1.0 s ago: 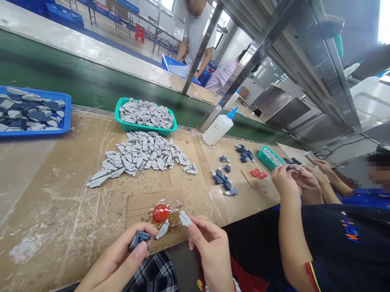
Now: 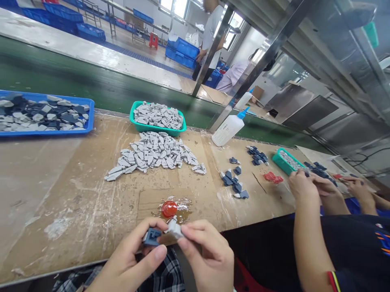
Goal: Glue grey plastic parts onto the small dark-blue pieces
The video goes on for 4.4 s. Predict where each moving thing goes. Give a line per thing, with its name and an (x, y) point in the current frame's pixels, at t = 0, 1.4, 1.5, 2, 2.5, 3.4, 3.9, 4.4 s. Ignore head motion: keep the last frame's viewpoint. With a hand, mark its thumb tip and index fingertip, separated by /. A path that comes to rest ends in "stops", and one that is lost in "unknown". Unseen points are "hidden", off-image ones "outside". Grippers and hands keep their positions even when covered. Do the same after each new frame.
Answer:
grey plastic part: hidden hidden hidden hidden hidden (184, 213) (178, 217) (192, 221)
right hand: (181, 236)/(180, 230) (200, 178)/(191, 176) (199, 174)/(192, 173) (196, 178)/(194, 174) (209, 198)/(206, 192) (187, 220)/(184, 218) (184, 225)/(176, 225) (194, 231)/(191, 222)

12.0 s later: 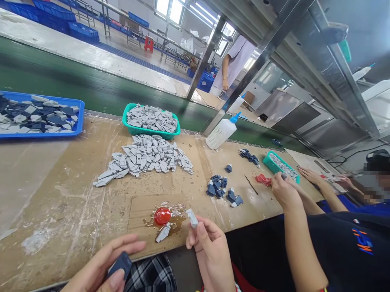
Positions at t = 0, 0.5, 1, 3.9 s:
small dark-blue plastic piece: hidden (126, 254) (133, 270) hidden
grey plastic part: (192, 217) (159, 252) (144, 265) hidden
right hand: (198, 224)/(192, 219) (161, 263)/(164, 254) (149, 278)/(140, 290) (201, 218)/(201, 209)

